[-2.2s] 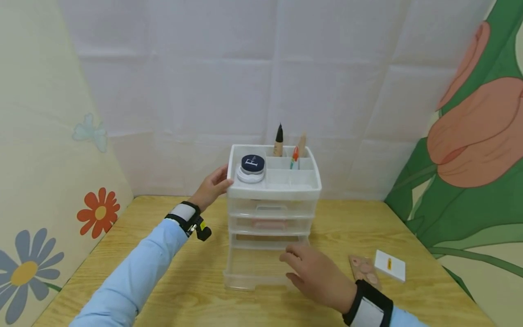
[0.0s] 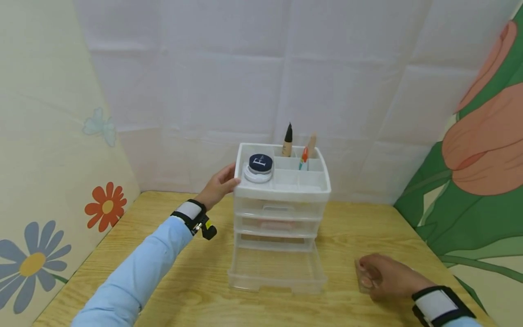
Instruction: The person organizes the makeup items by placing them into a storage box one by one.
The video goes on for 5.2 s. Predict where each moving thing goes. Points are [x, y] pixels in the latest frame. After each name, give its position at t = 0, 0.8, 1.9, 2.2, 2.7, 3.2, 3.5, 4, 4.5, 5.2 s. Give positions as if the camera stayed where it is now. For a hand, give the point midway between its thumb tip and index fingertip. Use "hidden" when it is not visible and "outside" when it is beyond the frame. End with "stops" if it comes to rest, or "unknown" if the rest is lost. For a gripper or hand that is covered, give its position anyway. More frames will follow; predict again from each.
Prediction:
pink eyeshadow palette: [364, 276] [331, 253] [255, 258] [249, 262] [246, 263] [244, 263] [245, 262] stops
right hand: [375, 281] [335, 258] [265, 265] [263, 269] [264, 273] [260, 274] [261, 268] [275, 254] [332, 253] [392, 261]

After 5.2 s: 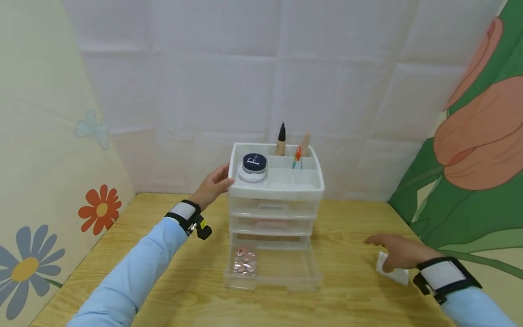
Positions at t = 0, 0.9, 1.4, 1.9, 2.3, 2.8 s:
white compact with gold stripe: [392, 269] [389, 265] [389, 267] [377, 258] [356, 248] [325, 245]
right hand: [385, 257] [396, 268] [396, 267] [384, 259] [363, 250] [333, 248]

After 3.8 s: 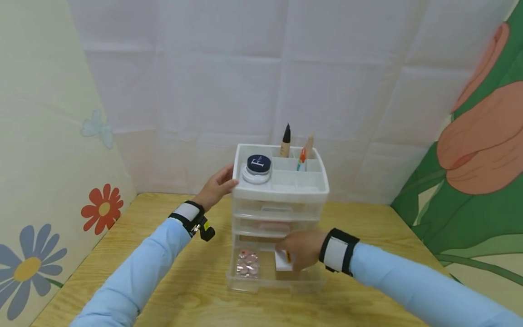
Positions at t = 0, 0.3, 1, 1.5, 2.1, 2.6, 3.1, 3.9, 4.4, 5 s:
clear plastic drawer: [275, 271] [275, 271] [275, 271] [275, 271] [275, 271] [275, 271] [276, 270] [275, 270] [275, 267] [276, 256]
right hand: [298, 265] [299, 268] [304, 268] [302, 269] [299, 257] [292, 268] [283, 278] [283, 281] [284, 276] [286, 261]

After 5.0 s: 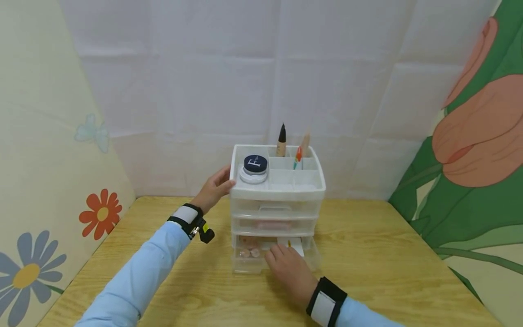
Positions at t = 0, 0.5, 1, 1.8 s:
clear plastic drawer: [275, 255] [274, 247] [272, 242] [272, 240]
right hand: [285, 259] [283, 248] [283, 239] [282, 237]

